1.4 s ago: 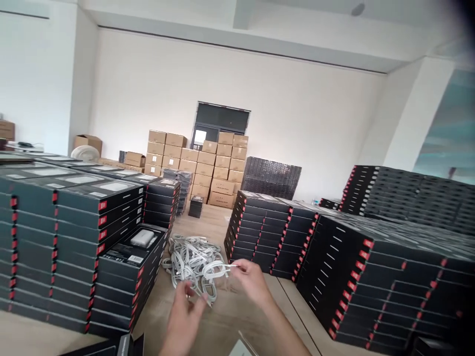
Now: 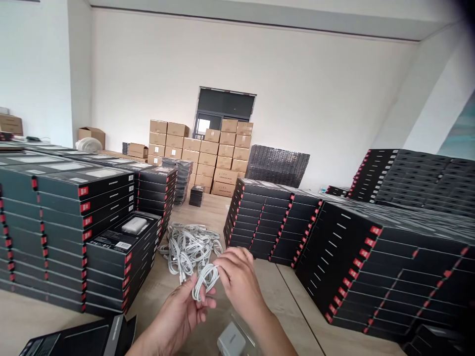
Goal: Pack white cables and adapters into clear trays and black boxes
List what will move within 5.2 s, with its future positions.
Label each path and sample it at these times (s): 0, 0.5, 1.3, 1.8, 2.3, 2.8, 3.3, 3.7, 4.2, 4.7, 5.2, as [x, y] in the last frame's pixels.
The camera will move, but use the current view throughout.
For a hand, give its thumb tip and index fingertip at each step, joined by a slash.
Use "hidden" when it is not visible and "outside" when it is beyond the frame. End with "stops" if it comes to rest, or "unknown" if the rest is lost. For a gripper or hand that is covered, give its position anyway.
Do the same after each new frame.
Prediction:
coiled white cable: [206, 280] [205, 286] [200, 276] [231, 286] [270, 300] [226, 302] [219, 302] [219, 304] [219, 311] [220, 315] [218, 318]
clear tray with white adapter: [232, 342] [232, 342] [232, 342] [232, 342] [228, 309] [215, 284] [212, 282] [212, 281] [213, 286] [218, 287] [213, 293]
left hand: [199, 273]/[203, 292] [203, 277]/[209, 283] [197, 270]/[205, 275] [208, 309]/[207, 312] [213, 316]/[214, 299] [217, 298]/[210, 290] [218, 300]/[212, 296] [215, 298]/[210, 292] [218, 301]/[210, 297] [222, 300]/[216, 296] [214, 303]/[215, 279]
right hand: [220, 263]/[211, 264] [210, 272]/[207, 280] [211, 258]/[211, 253] [238, 246]/[231, 267] [274, 276]/[270, 277] [236, 290]/[233, 268] [228, 294]/[229, 271] [245, 294]/[229, 276] [230, 299]/[228, 279] [226, 302]/[223, 285] [224, 307]/[221, 286]

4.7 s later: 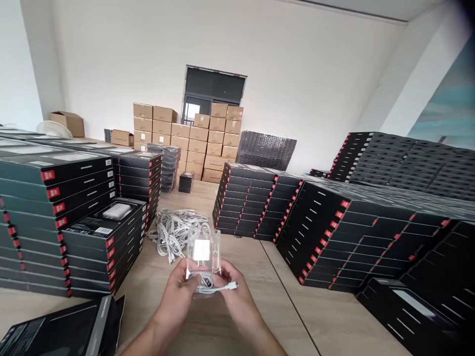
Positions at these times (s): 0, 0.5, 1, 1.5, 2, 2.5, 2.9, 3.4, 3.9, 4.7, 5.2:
coiled white cable: [206, 285] [204, 287] [198, 278] [208, 292] [208, 300] [199, 298] [194, 298] stops
clear tray with white adapter: [203, 261] [199, 267] [189, 258] [202, 271] [204, 278] [197, 277] [195, 275] stops
left hand: [208, 272]/[203, 270] [199, 275]/[202, 255] [194, 269]/[189, 241] [208, 285]/[203, 249] [208, 291]/[209, 257] [198, 289]/[200, 255] [196, 288]/[198, 251] [196, 288]/[196, 253] [195, 286]/[193, 251] [193, 289]/[194, 252] [190, 287]/[196, 247]
right hand: [211, 274]/[210, 260] [210, 278]/[207, 261] [216, 266]/[216, 267] [221, 261]/[227, 249] [219, 268]/[210, 258] [215, 271]/[206, 257] [210, 285]/[205, 252] [216, 275]/[205, 253] [211, 275]/[202, 252] [208, 276]/[200, 253] [210, 279]/[210, 252]

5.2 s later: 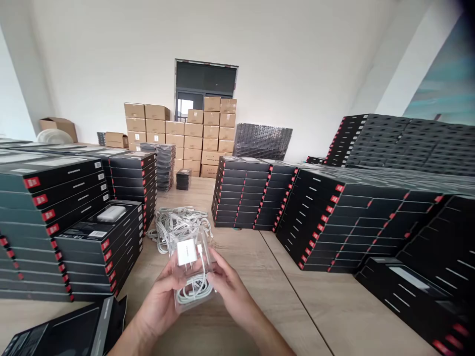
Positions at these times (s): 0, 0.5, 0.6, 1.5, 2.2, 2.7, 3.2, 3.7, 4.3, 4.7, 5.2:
coiled white cable: [194, 289] [196, 295] [197, 293] [204, 310] [209, 299] [211, 294] [207, 276] [212, 247] [198, 266] [214, 261] [217, 265]
clear tray with white adapter: [191, 269] [194, 272] [195, 271] [204, 286] [214, 280] [217, 278] [217, 264] [229, 241] [211, 256] [229, 249] [216, 248]
black windowed box: [67, 332] [67, 332] [67, 332] [67, 332] [92, 334] [99, 348] [139, 326] [182, 272] [166, 276] [199, 276] [199, 280]
left hand: [188, 282]/[193, 242] [191, 287]/[196, 244] [192, 287]/[197, 245] [197, 299]/[210, 263] outside/[113, 300] outside/[128, 306] [134, 348]/[165, 283] [191, 281]/[198, 237] [183, 295]/[192, 238] [215, 298]/[191, 235] [199, 272]/[179, 231]
right hand: [208, 272]/[208, 246] [204, 279]/[201, 252] [209, 269]/[204, 249] [230, 250]/[221, 240] [232, 255]/[229, 251] [234, 254]/[230, 250] [237, 254]/[235, 247] [250, 248]/[253, 231] [234, 252]/[228, 237] [233, 252]/[228, 246] [230, 245]/[225, 236]

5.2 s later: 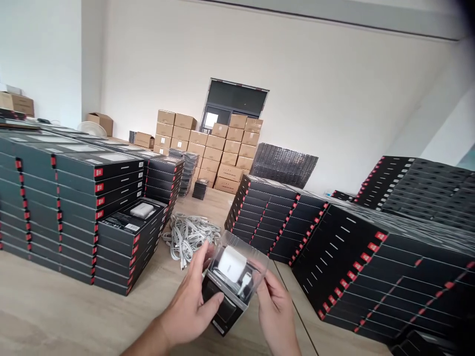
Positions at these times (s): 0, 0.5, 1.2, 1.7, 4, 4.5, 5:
coiled white cable: [236, 290] [226, 306] [229, 307] [230, 308] hidden hidden hidden
clear tray with white adapter: [236, 270] [218, 300] [219, 303] [219, 304] hidden hidden hidden
black windowed box: [223, 302] [221, 296] [219, 303] [219, 303] [136, 207] stops
black windowed box: [442, 346] [442, 346] [442, 346] [442, 346] outside [206, 289] [197, 284]
left hand: [216, 291]/[204, 243] [206, 296]/[221, 263] [210, 281]/[218, 275] [207, 284]/[217, 282] [216, 299]/[218, 308] [202, 262]/[194, 248] [213, 280]/[191, 239]
right hand: [253, 271]/[246, 260] [255, 271]/[251, 264] [241, 291]/[238, 286] [243, 293]/[235, 288] outside [224, 293]/[224, 259] [205, 315]/[203, 289]

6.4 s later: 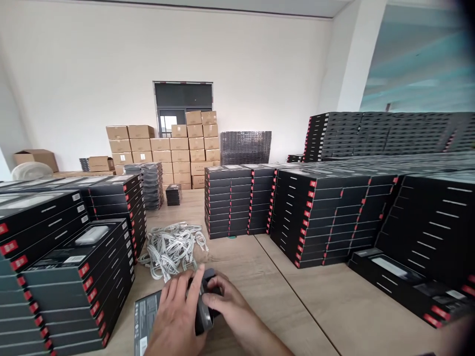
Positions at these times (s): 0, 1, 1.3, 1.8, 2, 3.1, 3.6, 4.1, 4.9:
black windowed box: [171, 314] [113, 337] stops
coiled white cable: hidden hidden [179, 256] [176, 275] [178, 267] [181, 262] [184, 272] [192, 276] [185, 270]
left hand: [192, 322]/[201, 266] [175, 305]/[183, 283] [170, 263]/[183, 279] [172, 268]/[181, 265] [176, 271]/[179, 269] [176, 272]/[179, 278] [178, 270]/[179, 270] [182, 274]/[194, 279] [183, 277]/[187, 279]
right hand: [205, 296]/[209, 293] [202, 276]/[191, 272] [188, 267]/[186, 269] [178, 258]/[177, 258] [183, 253]/[182, 251] [195, 235]/[197, 244] [191, 244]/[198, 254] [195, 241]/[201, 252] [192, 244]/[198, 255]

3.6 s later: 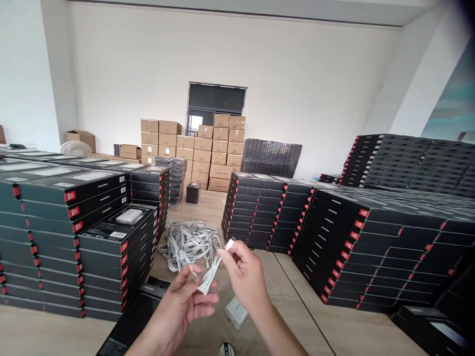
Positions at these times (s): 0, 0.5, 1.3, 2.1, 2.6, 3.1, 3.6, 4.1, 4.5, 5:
coiled white cable: [210, 275] [218, 282] [211, 274] [208, 285] [207, 282] [208, 279] [209, 280] [208, 285] [201, 277] [198, 279]
left hand: [205, 272]/[203, 271] [209, 277]/[219, 286] [209, 280]/[212, 283] [210, 286]/[209, 285] [211, 290]/[213, 281] [213, 283]/[215, 272] [206, 275]/[212, 281] [216, 289]/[214, 292] [208, 283]/[207, 281] [200, 287]/[204, 287]
right hand: [221, 249]/[226, 261] [224, 247]/[229, 260] [221, 249]/[225, 261] [221, 261]/[215, 254] [216, 254]/[217, 260] [228, 242]/[226, 247] [229, 256]/[220, 244] [216, 268]/[217, 275] [211, 270]/[207, 276] [204, 266]/[202, 274]

